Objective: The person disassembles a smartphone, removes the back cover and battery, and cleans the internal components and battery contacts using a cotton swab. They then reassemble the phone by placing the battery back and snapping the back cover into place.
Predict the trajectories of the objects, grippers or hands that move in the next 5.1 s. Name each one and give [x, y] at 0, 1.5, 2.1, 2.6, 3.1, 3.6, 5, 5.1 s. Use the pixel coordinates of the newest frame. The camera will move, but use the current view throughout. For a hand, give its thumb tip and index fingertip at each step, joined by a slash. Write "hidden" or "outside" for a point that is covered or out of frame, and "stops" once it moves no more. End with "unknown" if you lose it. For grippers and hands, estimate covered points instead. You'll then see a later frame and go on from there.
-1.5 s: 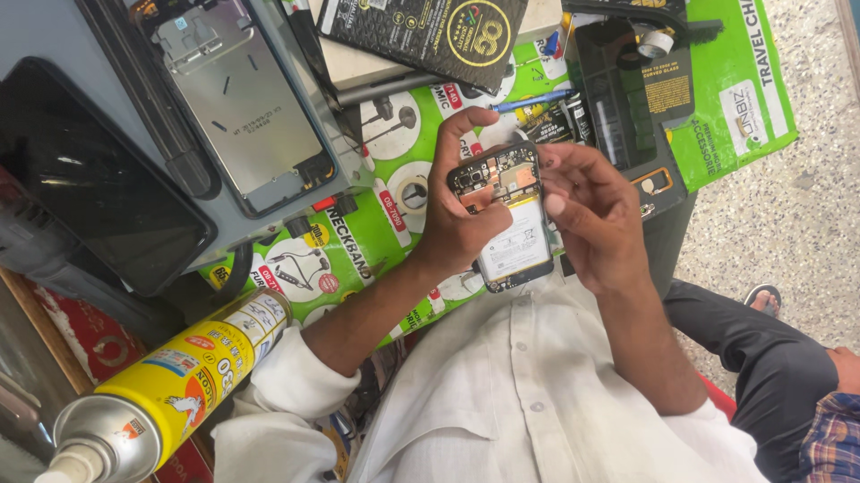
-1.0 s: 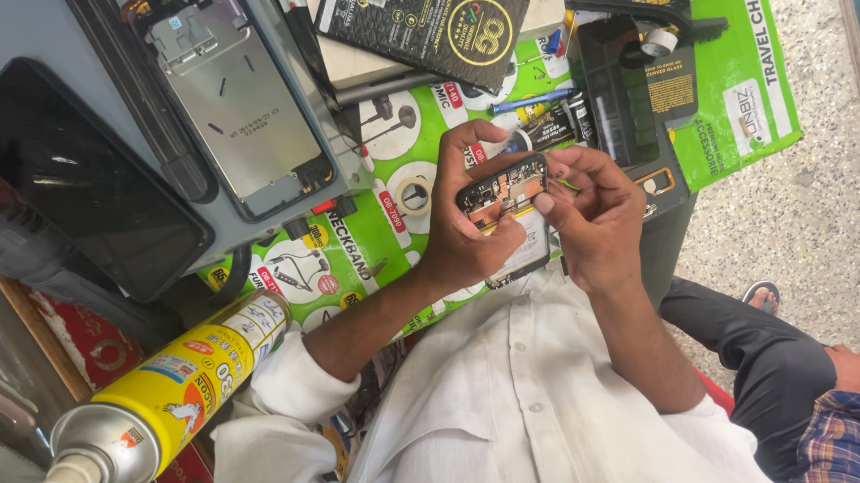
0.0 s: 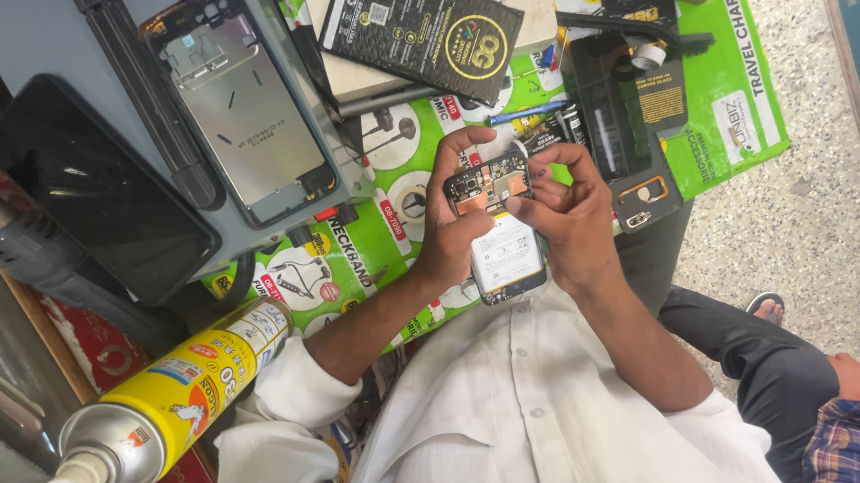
opened smartphone with white battery: [499, 228] [850, 188] [825, 172] [793, 256] [695, 195] [517, 162] [578, 210] [583, 222]
black OG screen package: [421, 43] [499, 85] [477, 296] [510, 219] [494, 220] stops
left hand: [483, 222]/[487, 133] [473, 131]/[481, 99] [421, 268]/[419, 253] [449, 206]/[438, 203] [541, 229]/[519, 197] [492, 147]/[488, 130] [578, 234]/[586, 173] [590, 248]/[604, 192]
right hand: [512, 209]/[539, 160] [849, 248]/[846, 208] [825, 240]/[815, 190] [707, 269]/[710, 279] [662, 254]/[641, 239] [690, 199]/[606, 187] [715, 205]/[607, 172] [711, 218]/[617, 176]

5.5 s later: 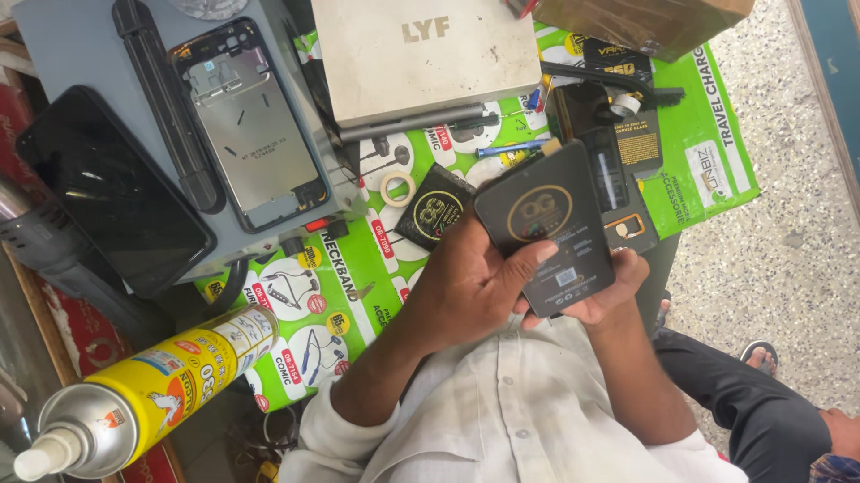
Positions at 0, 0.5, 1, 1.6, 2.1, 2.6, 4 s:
opened smartphone with white battery: [546, 228] [541, 242] [515, 221] [560, 205] [508, 183] [482, 239] [471, 237]
black OG screen package: [441, 215] [441, 215] [474, 254] [480, 246] [482, 235] [492, 200] [492, 200]
black phone display panel: [594, 134] [594, 134] [594, 134] [594, 134] [594, 134] [594, 134] [382, 52]
left hand: [546, 250]/[543, 207] [525, 261]/[494, 152] [440, 266]/[454, 178] [456, 290]/[444, 218] [453, 282]/[434, 208] [441, 304]/[429, 189] [447, 289]/[443, 203]
right hand: [635, 252]/[539, 235] [591, 319]/[578, 256] [537, 282]/[558, 238] [591, 267]/[614, 231] [546, 231]/[576, 208] [531, 269]/[547, 243] [452, 84]/[430, 30]

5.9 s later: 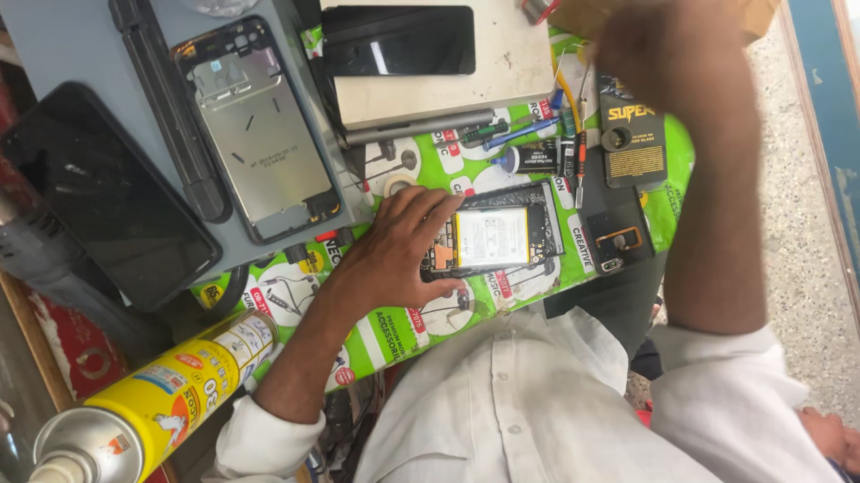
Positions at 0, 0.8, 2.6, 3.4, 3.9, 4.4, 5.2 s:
opened smartphone with white battery: [484, 237] [480, 243] [487, 222] stops
thin yellow tool: [568, 97] [653, 36] hidden hidden hidden hidden hidden
black glue tube: [540, 157] [540, 157] [540, 157] [521, 19] [504, 43] stops
blue plastic pry tool: [520, 133] [520, 133] [520, 133] [520, 133] [509, 155] [603, 100] [573, 92]
left hand: [454, 291]/[455, 196] [451, 298]/[451, 186] [460, 276]/[451, 168] [462, 278]/[450, 171] [467, 275]/[451, 173] [438, 230]/[451, 213] [434, 234]/[447, 230]
right hand: [591, 70]/[609, 58] [649, 129]/[647, 104] [625, 48]/[606, 10] [512, 28]/[537, 7] [533, 156]/[520, 138] [582, 127]/[615, 107] [585, 101]/[580, 86]

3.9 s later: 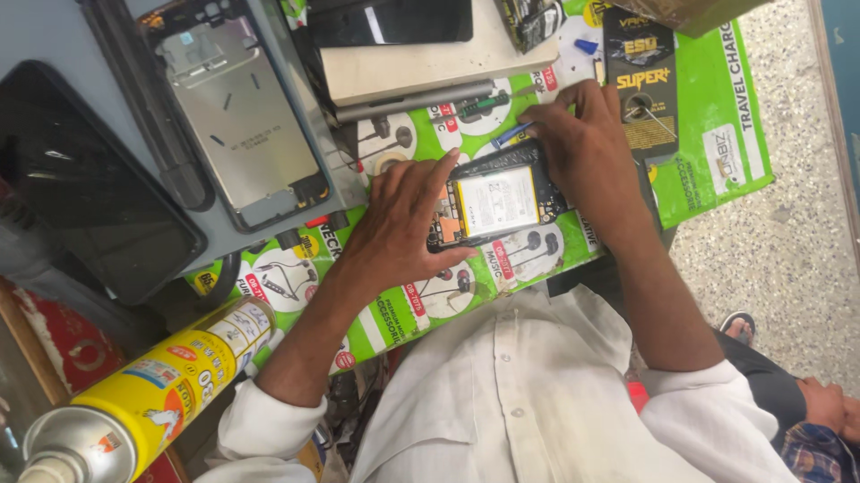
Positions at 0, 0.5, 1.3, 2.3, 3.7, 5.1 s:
opened smartphone with white battery: [492, 204] [492, 197] [497, 200] [492, 195] [523, 188] [523, 188]
phone housing frame with silver plate: [239, 114] [239, 114] [239, 114] [239, 114] [458, 196] [446, 206]
blue plastic pry tool: [512, 134] [615, 72] [581, 64] [556, 48] stops
left hand: [469, 259]/[451, 155] [438, 215]/[452, 197] [434, 219]/[447, 215] [430, 243]/[437, 239] [376, 136]/[462, 102] [372, 168]/[454, 128]
right hand: [538, 134]/[524, 115] [591, 101]/[626, 79] [594, 73]/[589, 56] [475, 90]/[479, 88] [510, 224]/[514, 213] [486, 184]/[501, 175]

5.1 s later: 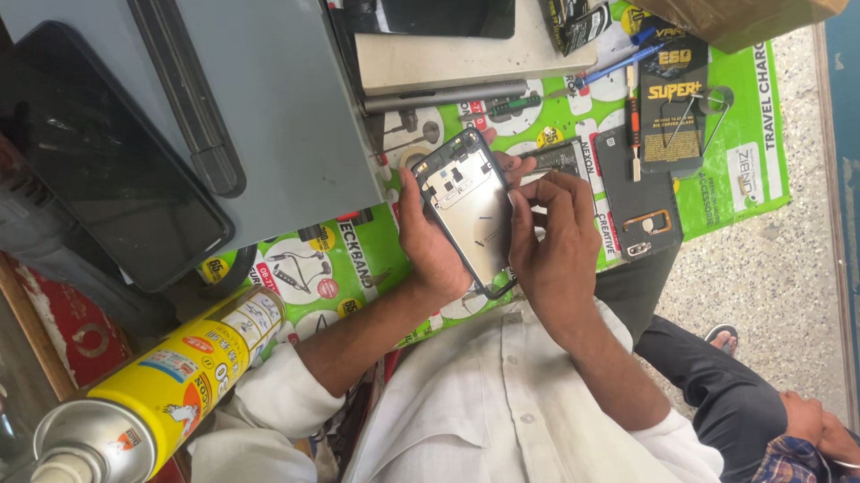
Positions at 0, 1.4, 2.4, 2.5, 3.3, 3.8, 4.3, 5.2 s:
phone housing frame with silver plate: [470, 215] [475, 217] [477, 214] [478, 213] [489, 213] [488, 219] [486, 226] [487, 231]
left hand: [397, 167]/[488, 132] [407, 172]/[490, 138] [398, 157]/[502, 142] [401, 157]/[501, 139] [516, 192]/[512, 165] [520, 195]/[519, 173] [520, 197]/[514, 174] [520, 209]/[512, 184]
right hand: [515, 195]/[532, 188] [511, 201]/[530, 190] [531, 248]/[542, 223] [531, 247]/[548, 220] [538, 256]/[565, 232] [536, 271]/[558, 247] [551, 210]/[536, 195] [541, 219]/[535, 202]

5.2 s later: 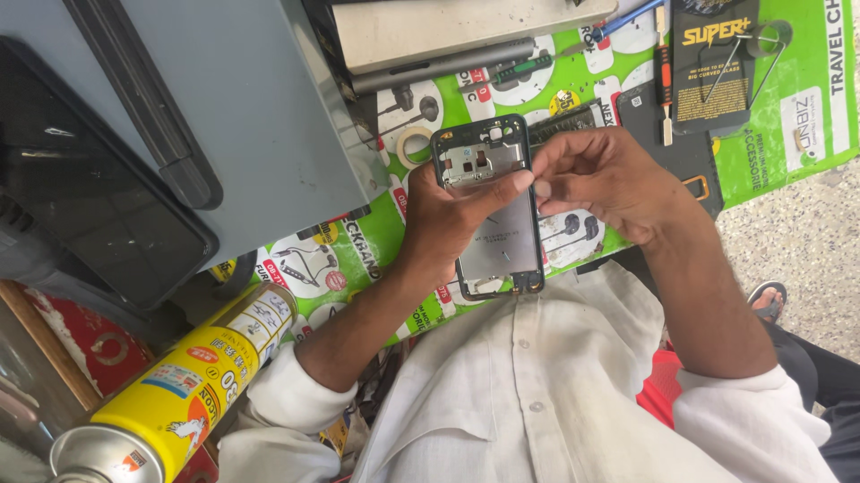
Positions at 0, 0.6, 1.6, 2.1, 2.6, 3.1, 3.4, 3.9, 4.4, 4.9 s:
phone housing frame with silver plate: [489, 208] [488, 194] stops
left hand: [520, 184]/[511, 158] [486, 168]/[493, 152] [475, 163]/[487, 153] [479, 169]/[492, 158] [475, 168]/[490, 155] [472, 168]/[489, 156] [475, 169]/[489, 161] [474, 167]/[488, 158] [478, 168]/[490, 162] [474, 166]/[487, 152]
right hand: [547, 192]/[539, 174] [559, 167]/[561, 154] [531, 191]/[535, 179] [519, 165]/[533, 160] [524, 164]/[550, 156] [515, 159]/[525, 138] [515, 160]/[526, 147] [520, 157]/[527, 145] [528, 167]/[531, 151] [527, 173]/[539, 150]

